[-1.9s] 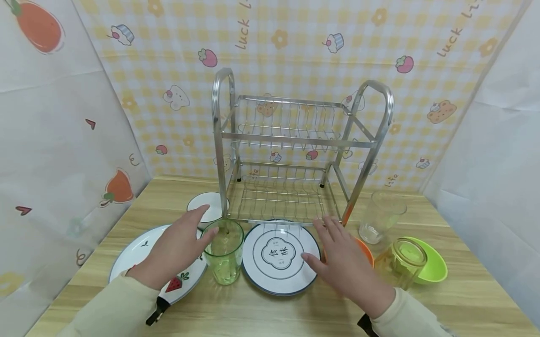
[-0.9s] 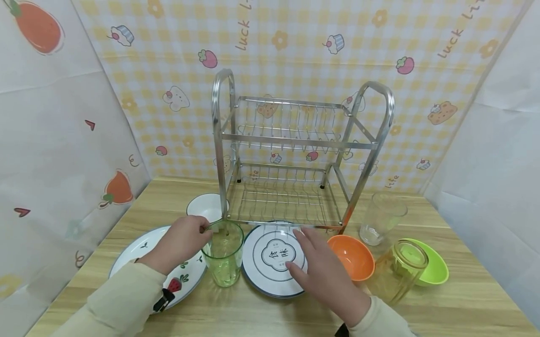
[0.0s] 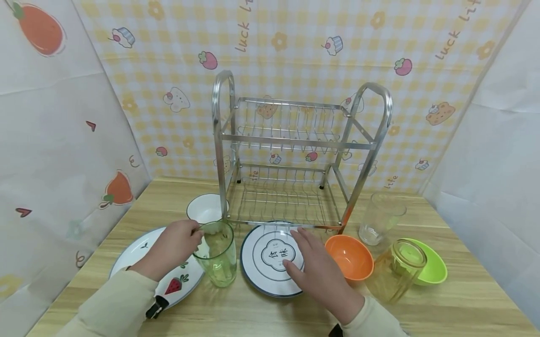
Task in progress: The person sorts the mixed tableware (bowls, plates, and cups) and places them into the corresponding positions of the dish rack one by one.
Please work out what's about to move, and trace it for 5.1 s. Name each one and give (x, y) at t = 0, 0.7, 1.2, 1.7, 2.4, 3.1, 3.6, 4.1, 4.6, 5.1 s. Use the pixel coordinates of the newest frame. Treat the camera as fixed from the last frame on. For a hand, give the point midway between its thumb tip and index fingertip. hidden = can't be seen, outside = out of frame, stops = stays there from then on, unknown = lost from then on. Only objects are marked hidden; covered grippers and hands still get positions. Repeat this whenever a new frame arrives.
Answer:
green translucent cup: (217, 254) (214, 247) (224, 240) (237, 229) (257, 221) (262, 223) (263, 223) (264, 224) (268, 220) (272, 211)
left hand: (196, 239) (189, 235) (194, 229) (203, 221) (221, 219) (225, 220) (230, 219) (234, 220) (233, 226) (221, 214)
right hand: (285, 248) (286, 247) (288, 244) (283, 235) (277, 228) (279, 225) (283, 220) (284, 220) (291, 212) (297, 202)

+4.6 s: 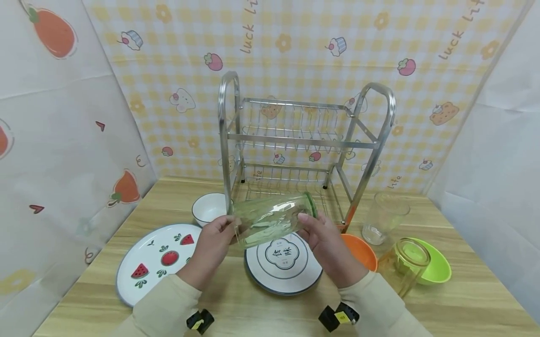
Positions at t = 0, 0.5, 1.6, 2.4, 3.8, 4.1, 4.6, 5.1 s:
green translucent cup: (273, 218) (276, 210) (273, 198) (264, 192) (255, 193) stops
left hand: (238, 224) (226, 212) (220, 169) (228, 161) stops
right hand: (295, 211) (301, 201) (289, 187) (276, 180) (256, 181) (256, 180) (252, 178) (247, 178)

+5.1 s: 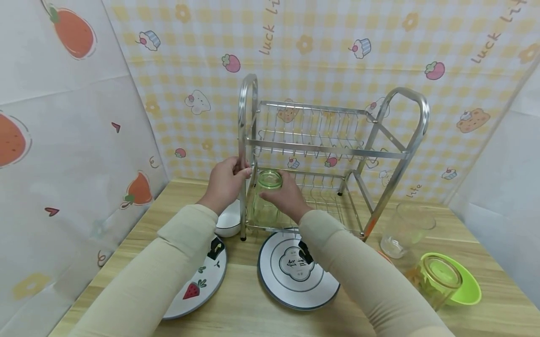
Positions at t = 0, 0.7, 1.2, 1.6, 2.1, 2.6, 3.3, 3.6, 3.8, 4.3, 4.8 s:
green translucent cup: (267, 198) (267, 198) (267, 197) (267, 197) (269, 195) (269, 189) (270, 185) (270, 183) stops
right hand: (263, 184) (262, 184) (261, 190) (264, 196) (267, 192) (266, 189) (267, 185) (267, 184) (268, 183) stops

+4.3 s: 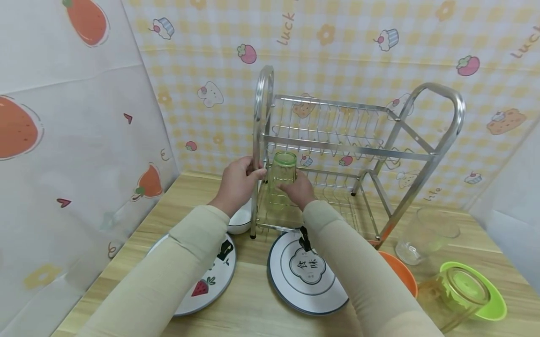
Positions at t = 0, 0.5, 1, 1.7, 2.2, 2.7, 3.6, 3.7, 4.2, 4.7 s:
left hand: (261, 171) (261, 171) (261, 172) (262, 173) (262, 172) (261, 173) (260, 175) (259, 175) (251, 180) (254, 198)

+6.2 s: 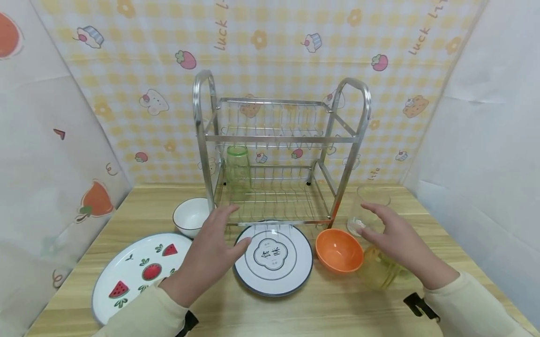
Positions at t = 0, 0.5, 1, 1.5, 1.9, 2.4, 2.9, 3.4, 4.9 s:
amber translucent cup: (380, 269) (380, 269) (380, 269) (384, 261) (384, 266) (383, 281) (373, 287) (350, 277) (316, 243)
left hand: (242, 224) (249, 225) (254, 227) (254, 225) (253, 225) (252, 226) (251, 227) (246, 231) (260, 248)
right hand: (356, 217) (374, 234) (378, 241) (378, 242) (381, 246) (382, 256) (373, 262) (354, 250) (326, 221)

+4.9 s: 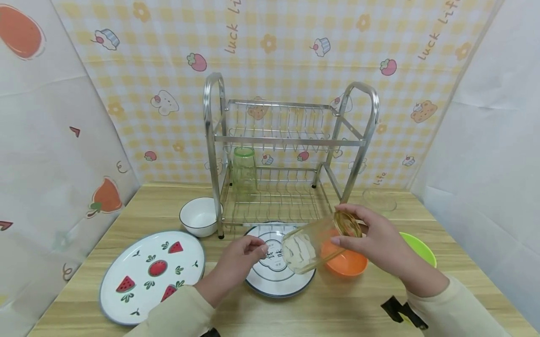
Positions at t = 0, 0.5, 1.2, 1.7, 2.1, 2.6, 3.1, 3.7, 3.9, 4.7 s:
amber translucent cup: (321, 241) (308, 239) (295, 236) (289, 234) (287, 232) (284, 226) (286, 226) (288, 224) (289, 222) (291, 212)
left hand: (264, 248) (261, 246) (262, 245) (256, 241) (252, 238) (248, 235) (249, 235) (251, 234) (253, 233) (257, 228)
right hand: (331, 222) (318, 221) (305, 218) (302, 216) (301, 213) (305, 212) (307, 214) (304, 212) (304, 211) (302, 200)

